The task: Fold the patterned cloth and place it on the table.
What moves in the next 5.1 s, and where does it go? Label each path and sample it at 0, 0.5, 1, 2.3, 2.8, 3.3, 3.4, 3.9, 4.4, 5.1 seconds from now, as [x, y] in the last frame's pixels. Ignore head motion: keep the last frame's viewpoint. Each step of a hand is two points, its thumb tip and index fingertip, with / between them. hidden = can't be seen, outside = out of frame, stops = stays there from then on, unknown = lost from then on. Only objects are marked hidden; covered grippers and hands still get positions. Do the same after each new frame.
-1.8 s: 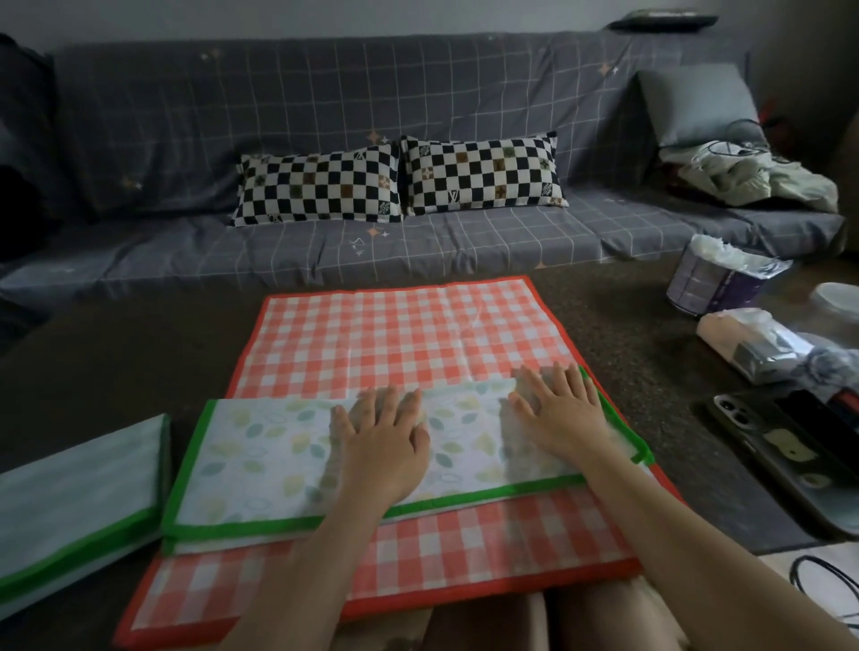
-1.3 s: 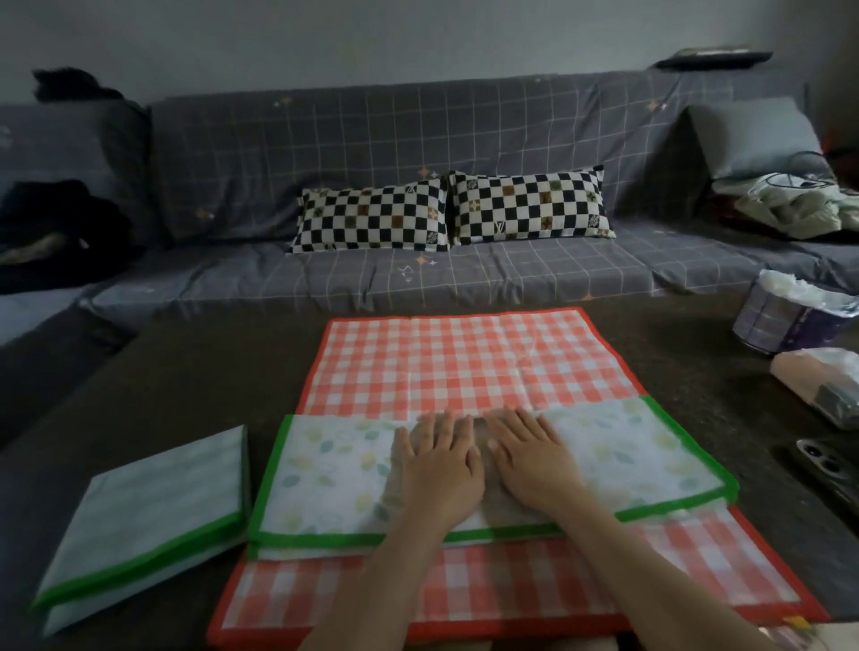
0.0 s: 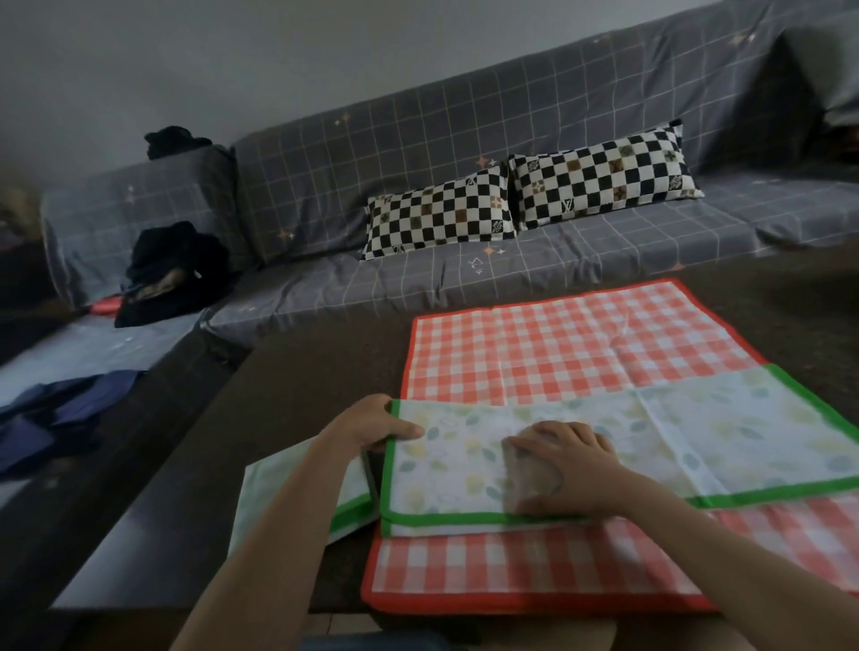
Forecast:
leaf-patterned cloth with green trim: [620, 451] [665, 448] [736, 449] [695, 445] [692, 441] [692, 435] [692, 434] [678, 431] [685, 431] [714, 492]
left hand: [425, 433]/[407, 417] [472, 353]/[470, 361] [633, 366]/[613, 379] [641, 468]/[614, 448] [655, 464]/[617, 415] [643, 403]/[621, 414] [632, 397]/[616, 411] [602, 393]/[584, 394] [593, 377]/[597, 392] [618, 420]/[633, 425]
right hand: [514, 506]/[507, 433] [517, 497]/[517, 446] [693, 409]/[663, 427] [710, 428]/[679, 408] [700, 465]/[709, 419] [689, 437]/[699, 404] [685, 433]/[699, 404] [713, 398]/[723, 409] [738, 383]/[727, 395] [734, 427]/[726, 418]

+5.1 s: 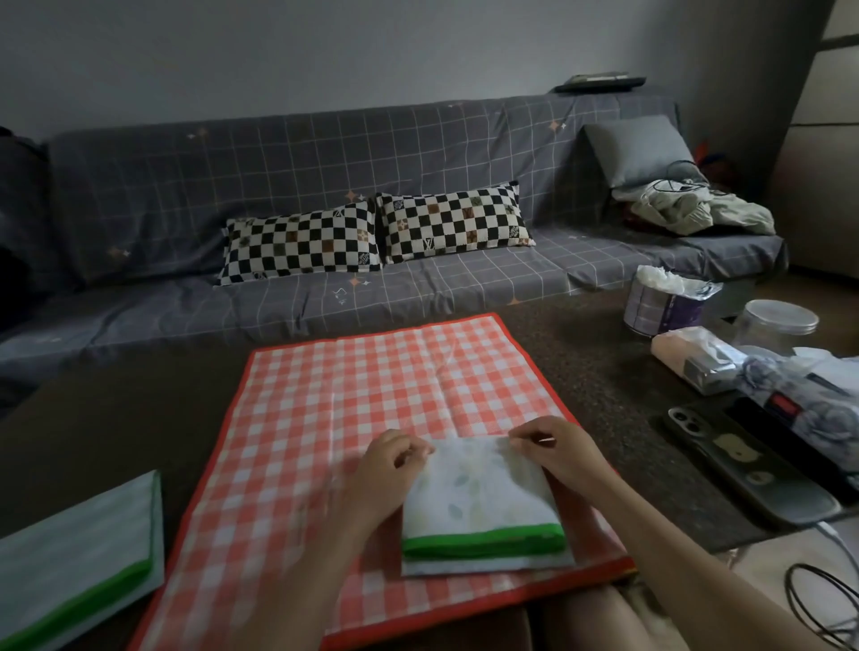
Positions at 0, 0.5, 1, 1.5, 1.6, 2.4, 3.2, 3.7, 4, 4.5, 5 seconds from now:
leaf-patterned cloth with green trim: [481, 502] [487, 506] [478, 505] [460, 487] [443, 487] [106, 509] [55, 564] [69, 557] [74, 559] [72, 554] [45, 572]
left hand: [424, 444]/[437, 447] [462, 481]/[461, 435] [436, 478]/[402, 439] [402, 466]/[387, 440] [380, 462]/[371, 431] [11, 509]/outside outside outside [36, 578]/[22, 533] [34, 571]/[18, 538] [153, 560]/[161, 519]
right hand: [513, 441]/[508, 434] [501, 451]/[502, 430] [508, 469]/[542, 431] [509, 457]/[523, 429] [494, 450]/[508, 411] [171, 465]/[197, 420] [134, 525]/[150, 488] [141, 527]/[156, 494] [116, 550]/[123, 499] [97, 546]/[128, 487] [213, 539]/[221, 497]

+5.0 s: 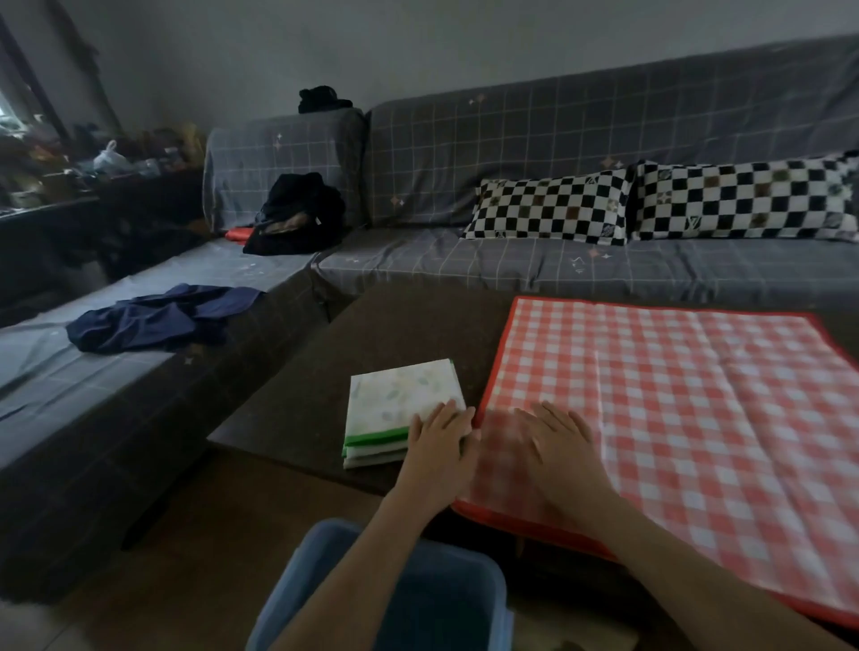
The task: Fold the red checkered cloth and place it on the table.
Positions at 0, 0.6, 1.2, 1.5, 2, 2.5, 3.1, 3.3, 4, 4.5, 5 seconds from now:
red checkered cloth: [685, 403] [685, 403] [678, 413] [684, 409] [688, 449] [658, 433] [660, 439] [662, 435] [663, 435] [663, 432] [670, 430]
left hand: [476, 426]/[474, 401] [650, 542]/[644, 518] [655, 544]/[656, 547] [660, 510]/[653, 521] [693, 422]/[684, 431] [638, 386]/[636, 395] [675, 446]/[659, 410] [674, 446]/[666, 405] [678, 444]/[667, 403] [677, 444]/[666, 406] [579, 427]/[566, 390]
right hand: [526, 427]/[515, 401] [696, 532]/[670, 503] [713, 564]/[694, 544] [734, 542]/[716, 533] [781, 443]/[793, 454] [706, 400]/[705, 404] [703, 411]/[696, 403] [709, 440]/[679, 418] [833, 464]/[851, 432] [699, 441]/[703, 407] [700, 442]/[704, 408]

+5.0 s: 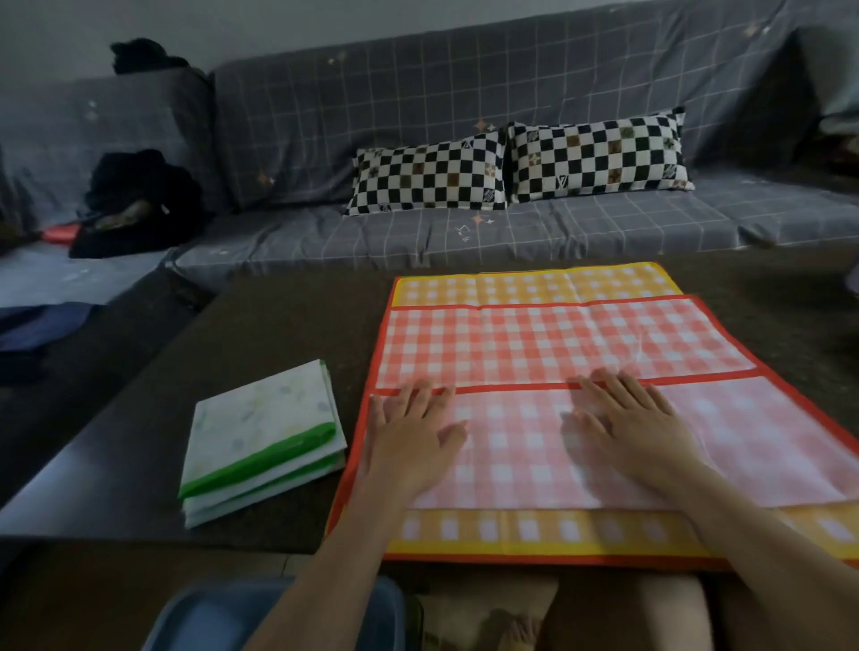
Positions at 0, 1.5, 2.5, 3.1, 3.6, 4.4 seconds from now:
red checkered cloth: [557, 392] [544, 404] [605, 445] [588, 459] [580, 454] [582, 461]
left hand: [464, 415]/[449, 375] [504, 289]/[500, 293] [546, 453]/[543, 463] [555, 494]/[534, 506] [588, 425]/[573, 383] [585, 423]/[577, 379]
right hand: [579, 407]/[580, 369] [594, 288]/[593, 293] [698, 461]/[702, 461] [689, 511]/[685, 505] [690, 518]/[694, 516] [688, 407]/[694, 371]

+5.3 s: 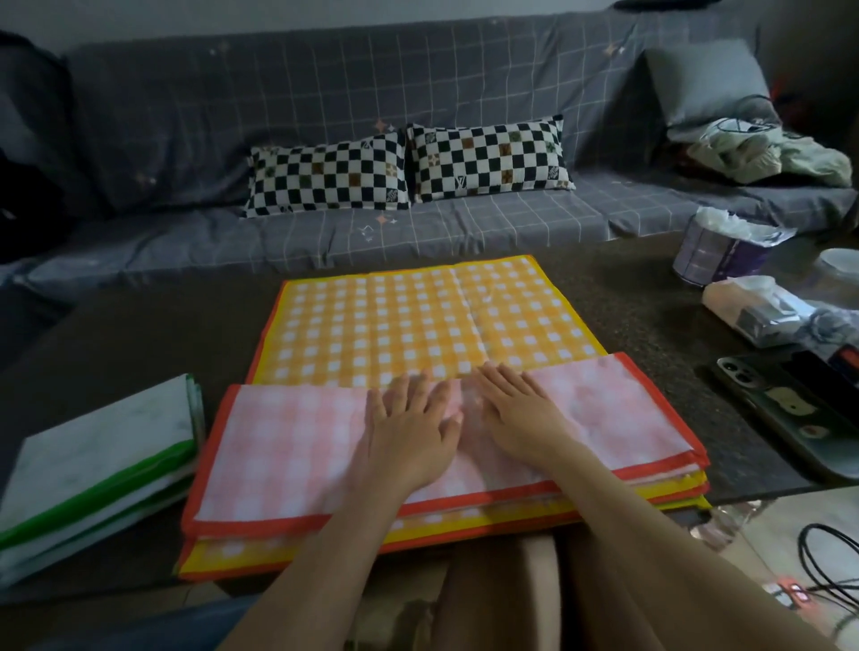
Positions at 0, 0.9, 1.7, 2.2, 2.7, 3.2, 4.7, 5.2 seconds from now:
red checkered cloth: [450, 440] [471, 436] [463, 433] [475, 429] [529, 426] [548, 424] [550, 397] [549, 399]
left hand: [456, 407]/[448, 370] [334, 421]/[325, 381] [274, 405]/[261, 389] [272, 368]/[269, 373] [383, 322]/[372, 332] [498, 385]/[483, 395] [508, 419]/[497, 378] [515, 419]/[506, 374]
right hand: [480, 394]/[473, 360] [466, 397]/[460, 365] [355, 494]/[364, 404] [360, 507]/[367, 397] [427, 423]/[436, 376] [500, 426]/[507, 416] [568, 392]/[553, 381] [568, 392]/[553, 381]

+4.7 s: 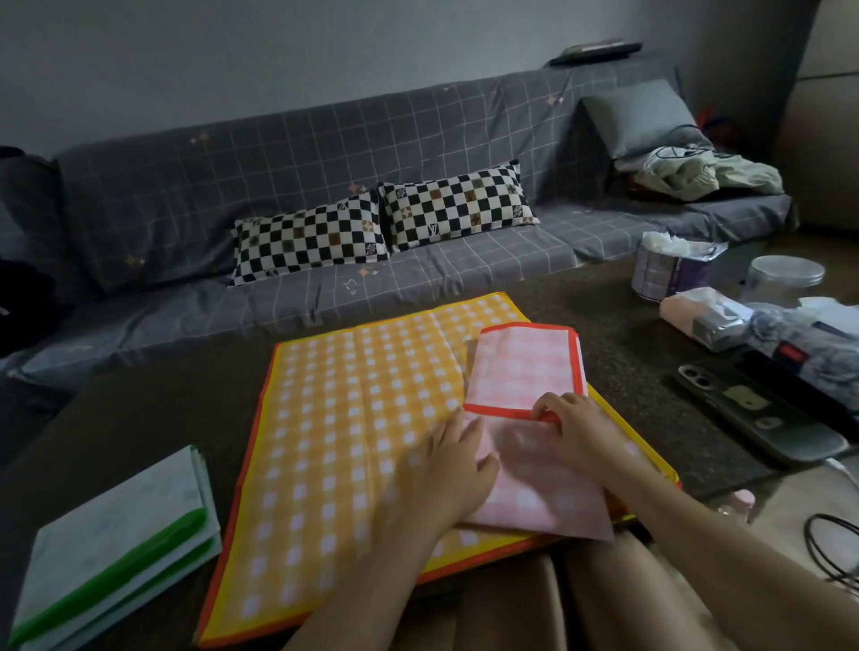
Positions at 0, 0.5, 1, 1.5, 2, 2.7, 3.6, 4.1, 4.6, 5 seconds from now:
red checkered cloth: [530, 423] [530, 425] [525, 426] [524, 427] [528, 427] [529, 419] [529, 465] [541, 473] [523, 470] [523, 460]
left hand: [494, 448]/[481, 411] [501, 448]/[488, 406] [501, 445]/[490, 406] [496, 417]/[490, 427] [487, 387]/[460, 385] [484, 375]/[472, 386] [476, 400]/[486, 412] [515, 448]/[502, 404] [482, 437]/[447, 404] [481, 432]/[460, 406]
right hand: [546, 416]/[531, 407] [546, 416]/[531, 407] [527, 440]/[559, 406] [534, 439]/[549, 404] [568, 402]/[592, 399] [575, 389]/[573, 400] [571, 410]/[566, 411] [556, 431]/[557, 411] [546, 445]/[588, 406] [549, 440]/[590, 400]

